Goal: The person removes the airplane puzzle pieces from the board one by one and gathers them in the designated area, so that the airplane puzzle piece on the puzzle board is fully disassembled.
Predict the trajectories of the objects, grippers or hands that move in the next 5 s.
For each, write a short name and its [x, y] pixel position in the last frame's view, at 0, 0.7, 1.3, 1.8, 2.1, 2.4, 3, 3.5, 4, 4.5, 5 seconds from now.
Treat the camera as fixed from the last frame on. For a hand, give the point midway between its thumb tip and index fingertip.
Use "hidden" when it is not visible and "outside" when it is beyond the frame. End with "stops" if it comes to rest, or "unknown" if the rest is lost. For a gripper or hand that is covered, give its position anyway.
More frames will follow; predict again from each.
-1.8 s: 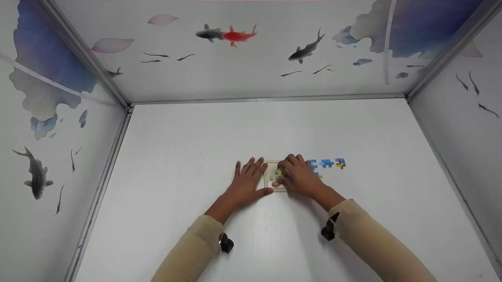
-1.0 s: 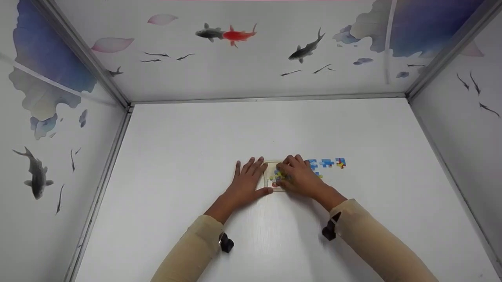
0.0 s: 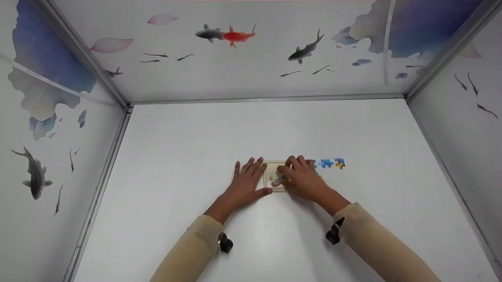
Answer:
yellow-green puzzle piece with tabs: [281, 175] [308, 176] [325, 180] [328, 180] stops
right hand: [283, 177] [308, 179] [324, 181] [326, 183] [326, 182] [326, 182] [325, 181] [326, 181] [316, 177] [290, 175] [288, 177]

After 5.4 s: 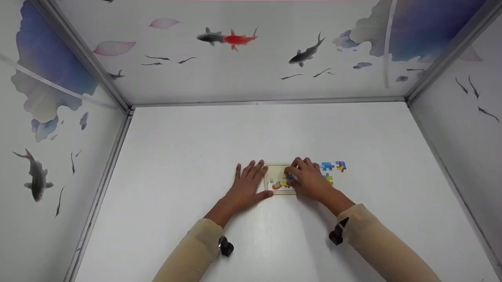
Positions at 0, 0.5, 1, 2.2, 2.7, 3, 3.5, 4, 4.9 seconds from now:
blue, yellow and red puzzle piece: [289, 178] [289, 178] [290, 178] [318, 177] [338, 179] [343, 182] stops
right hand: [289, 179] [289, 179] [289, 178] [318, 178] [337, 180] [342, 183] [342, 183] [340, 181] [276, 183]

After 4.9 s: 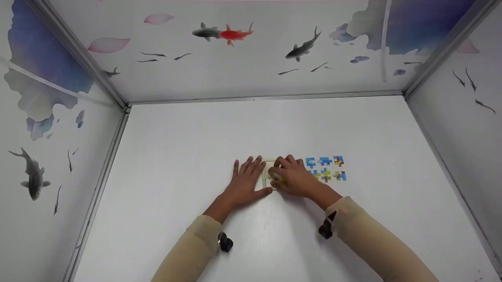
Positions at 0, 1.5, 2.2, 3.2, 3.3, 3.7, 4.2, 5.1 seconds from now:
white and red corner puzzle piece: [272, 182] [271, 181] [272, 180] [313, 191] [315, 192] [316, 190] [316, 188] hidden
right hand: [273, 179] [273, 181] [272, 182] [316, 197] [317, 198] [318, 196] [318, 193] [311, 189]

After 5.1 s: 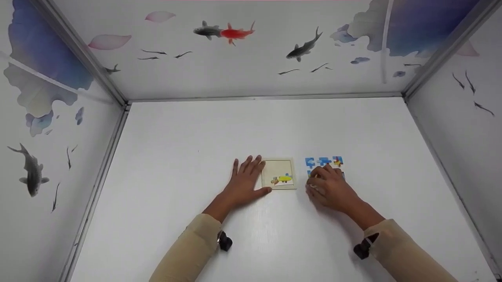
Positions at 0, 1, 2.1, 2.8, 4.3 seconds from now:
white, brown and yellow puzzle piece: [278, 180] [278, 181] [278, 181] [278, 180] [327, 188]
right hand: [310, 189] [282, 182] [282, 181] [283, 182] [331, 190]

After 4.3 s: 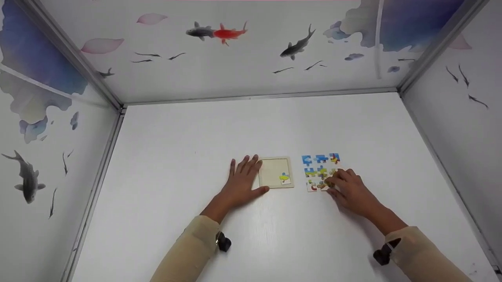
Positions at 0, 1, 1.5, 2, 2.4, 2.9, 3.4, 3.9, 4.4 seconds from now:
right hand: [328, 187] [328, 188] [328, 188] [316, 183] [297, 180] [287, 179] stops

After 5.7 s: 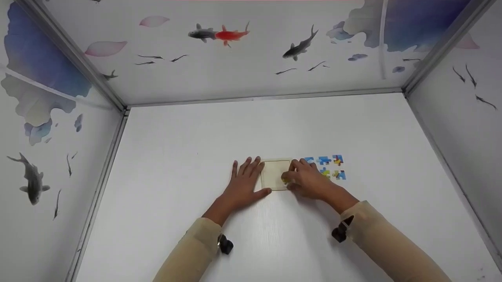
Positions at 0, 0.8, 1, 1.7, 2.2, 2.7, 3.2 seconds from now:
white and yellow corner puzzle piece: [286, 179] [297, 180] [303, 180] [333, 182] [343, 186] stops
right hand: [288, 185] [300, 186] [306, 186] [333, 187] [343, 189] stops

